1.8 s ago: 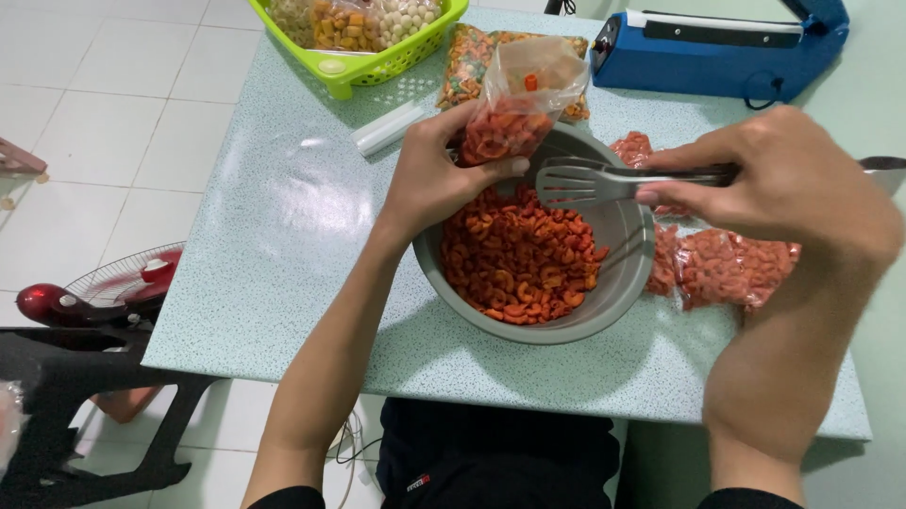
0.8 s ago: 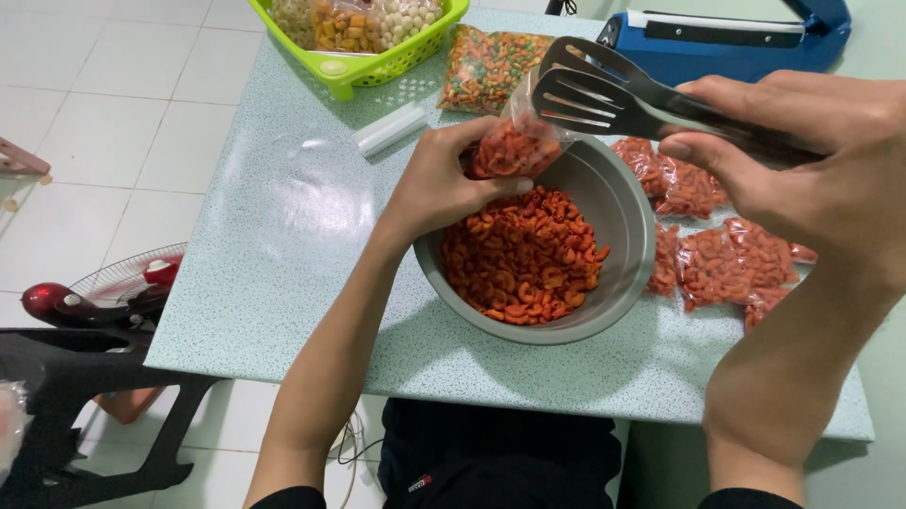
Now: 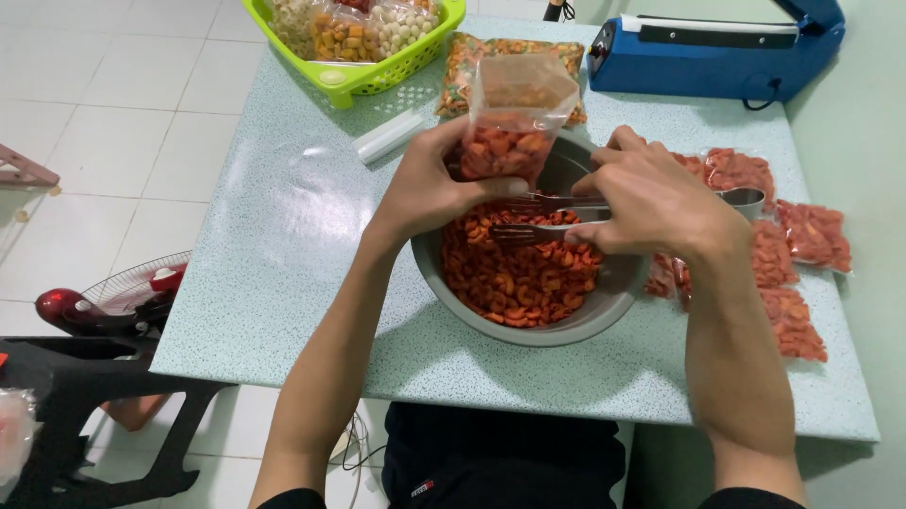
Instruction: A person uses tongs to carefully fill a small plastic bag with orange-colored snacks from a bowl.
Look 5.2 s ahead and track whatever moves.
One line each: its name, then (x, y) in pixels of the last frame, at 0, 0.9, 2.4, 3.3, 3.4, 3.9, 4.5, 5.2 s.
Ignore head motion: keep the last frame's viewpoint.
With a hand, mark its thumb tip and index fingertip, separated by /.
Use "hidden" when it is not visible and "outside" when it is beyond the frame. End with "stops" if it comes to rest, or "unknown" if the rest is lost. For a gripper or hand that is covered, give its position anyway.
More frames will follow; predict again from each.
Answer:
metal tongs: (616, 216) (589, 251) stops
small plastic bag of orange snacks: (512, 133) (569, 221) (591, 175) (538, 174) stops
left hand: (525, 193)/(516, 137) (530, 252)/(561, 122) (451, 167)/(492, 128) (553, 241)/(562, 173) (552, 236)/(558, 172) (550, 239)/(565, 172) (545, 237)/(560, 152) (545, 232)/(553, 135)
right hand: (570, 244)/(576, 194) (577, 167)/(588, 162) (605, 132)/(617, 130) (563, 169)/(576, 53) (556, 182)/(559, 81) (589, 184)/(637, 3) (543, 110)/outside (545, 112)/(602, 12)

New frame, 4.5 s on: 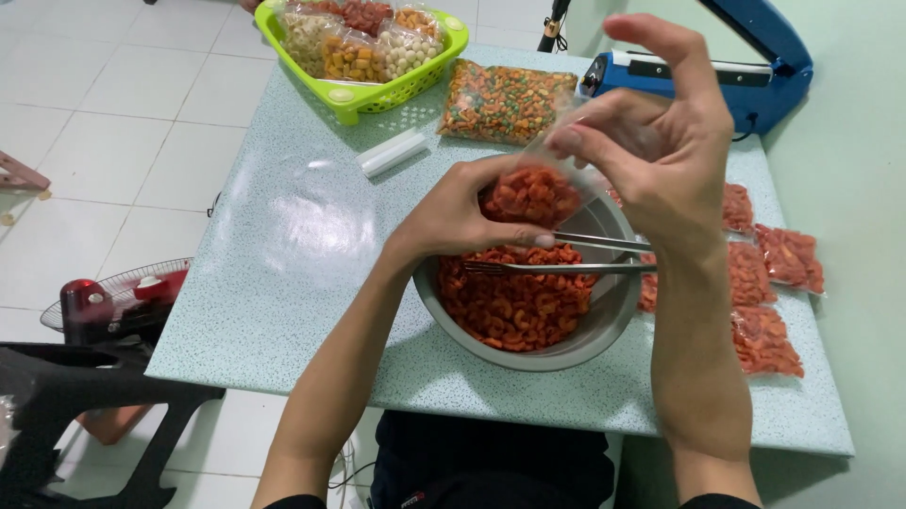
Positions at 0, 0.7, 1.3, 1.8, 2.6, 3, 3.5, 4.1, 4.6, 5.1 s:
small plastic bag of orange snacks: (541, 181) (543, 186) (538, 171) (535, 178) (547, 172) (556, 192) (553, 187) (540, 168) (533, 160) (533, 169)
left hand: (546, 248)/(562, 171) (546, 243)/(555, 156) (542, 232)/(549, 167) (543, 231)/(551, 171) (542, 234)/(550, 172) (544, 249)/(555, 202) (544, 248)/(556, 190) (538, 225)/(542, 171) (539, 221)/(545, 159) (526, 182)/(528, 155)
right hand: (550, 132)/(603, 35) (551, 134)/(604, 50) (532, 176)/(538, 158) (534, 173)/(541, 151) (614, 129)/(626, 107) (596, 131)/(611, 103) (618, 142)/(659, 49) (621, 89)/(730, 7) (585, 99)/(661, 32) (580, 112)/(653, 39)

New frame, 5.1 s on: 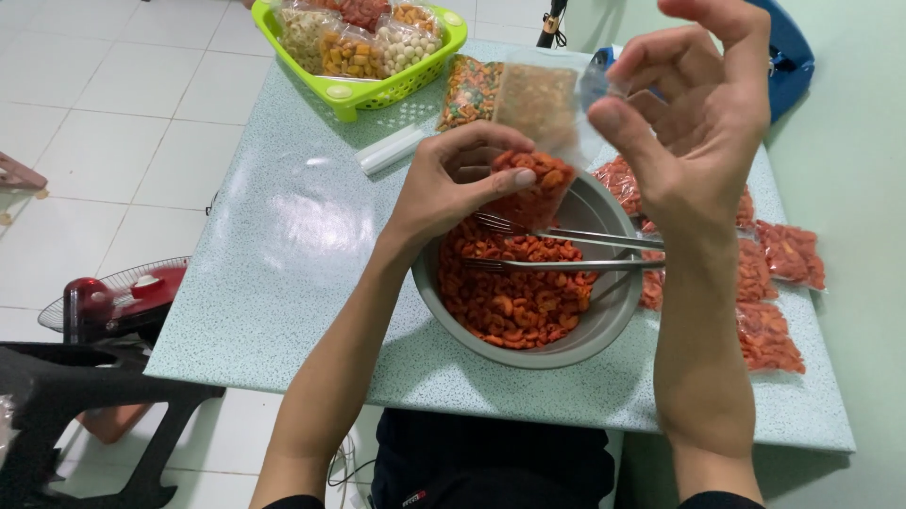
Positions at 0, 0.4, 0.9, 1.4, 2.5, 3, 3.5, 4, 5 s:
small plastic bag of orange snacks: (535, 163) (523, 156) (532, 153) (522, 152) (503, 133) (628, 94) (839, 333) (802, 317) (815, 331)
left hand: (528, 176)/(530, 149) (521, 160)/(517, 142) (529, 191)/(526, 140) (525, 175)/(520, 134) (513, 156)/(484, 76) (538, 168)/(509, 141) (523, 156)/(509, 153) (519, 161)/(509, 159) (403, 145)/(397, 139)
right hand: (584, 104)/(659, 27) (543, 130)/(588, 42) (551, 115)/(602, 45) (519, 149)/(510, 118) (495, 186)/(509, 95) (625, 127)/(637, 75) (849, 336)/(879, 317) (830, 323)/(813, 321) (850, 140)/(848, 104)

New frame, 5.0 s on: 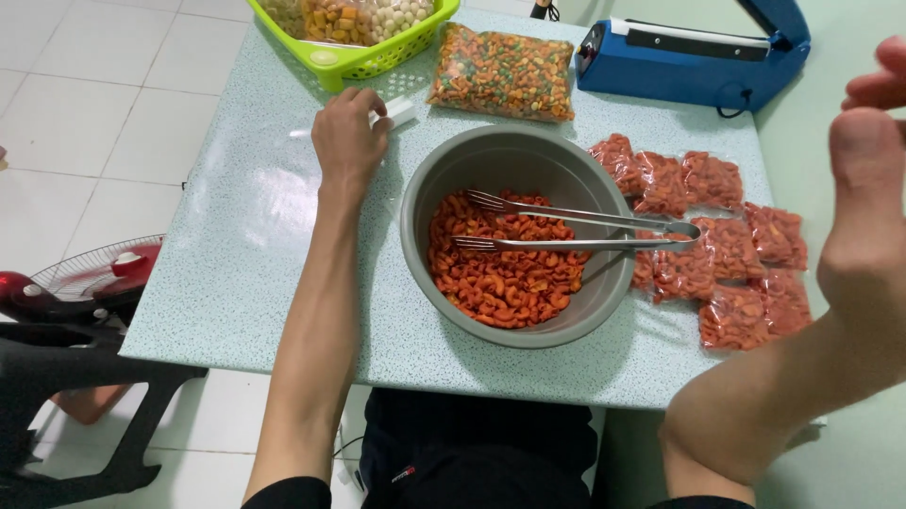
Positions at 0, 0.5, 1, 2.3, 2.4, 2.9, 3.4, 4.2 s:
small clear plastic bag: hidden hidden hidden (502, 122) (517, 113) (594, 52) (618, 40) (606, 51)
left hand: (390, 118)/(384, 112) (380, 99)/(378, 98) (384, 79)/(383, 82) (460, 101)/(444, 38) (474, 103)/(434, 37) (601, 71)/(595, 77) (594, 50)/(606, 94) (600, 64)/(589, 29)
right hand: (861, 118)/(860, 80) outside/(867, 40) (685, 52)/(687, 31) (544, 112)/(560, 129) (563, 92)/(574, 112) (571, 84)/(607, 95) (650, 36)/(659, 51) (633, 59)/(694, 34)

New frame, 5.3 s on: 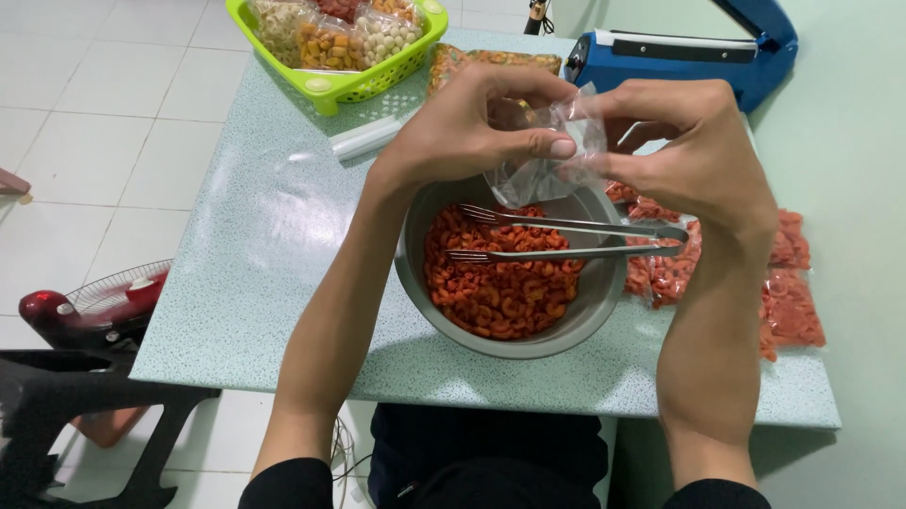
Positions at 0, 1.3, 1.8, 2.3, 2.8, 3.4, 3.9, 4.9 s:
metal tongs: (571, 239) (571, 239) (571, 239) (571, 239) (571, 239) (562, 217) (582, 204) (705, 153)
small clear plastic bag: (549, 153) (566, 167) (558, 172) (547, 188) (509, 137) (483, 142) (482, 147) (487, 155)
left hand: (572, 150)/(581, 105) (573, 177)/(576, 156) (576, 183)/(567, 169) (568, 212)/(568, 197) (521, 154)/(520, 146) (501, 143)/(499, 121) (500, 148)/(500, 130) (507, 161)/(510, 138)
right hand: (574, 152)/(570, 114) (604, 182)/(589, 129) (611, 164)/(589, 124) (593, 193)/(557, 143) (619, 193)/(612, 138) (528, 244)/(511, 203) (557, 225)/(525, 209) (680, 178)/(666, 140)

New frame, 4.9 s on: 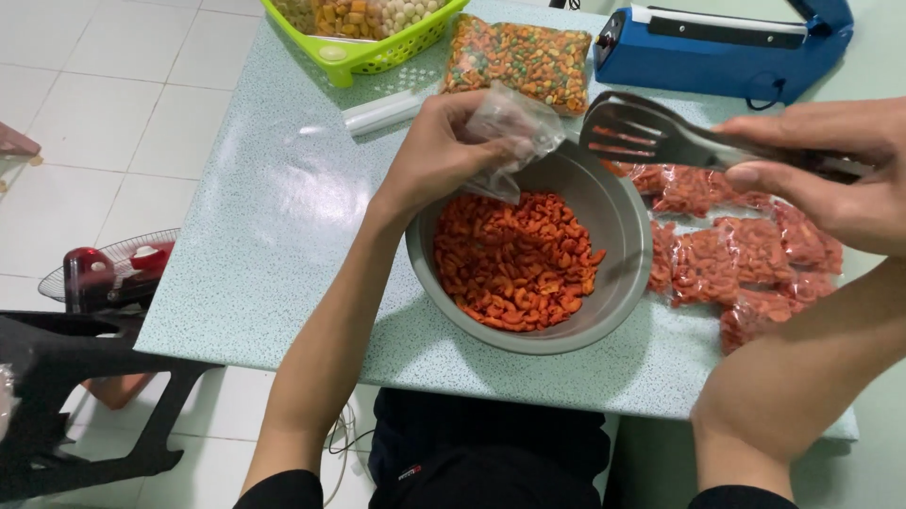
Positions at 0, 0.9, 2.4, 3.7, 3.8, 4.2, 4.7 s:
metal tongs: (750, 150) (689, 145) (699, 154) (644, 200) (669, 194) (736, 150) (705, 162)
small clear plastic bag: (510, 141) (512, 167) (524, 159) (503, 138) (501, 138) (523, 154) (511, 161)
left hand: (532, 149)/(535, 124) (531, 167)/(541, 162) (541, 188)/(556, 101) (520, 134)/(524, 110) (524, 137)/(526, 109) (537, 167)/(544, 132) (517, 162)/(513, 166)
right hand: (719, 176)/(706, 133) (652, 169)/(640, 123) (654, 173)/(632, 133) (589, 232)/(581, 203) (609, 224)/(602, 200) (691, 172)/(692, 128) (641, 189)/(639, 139)

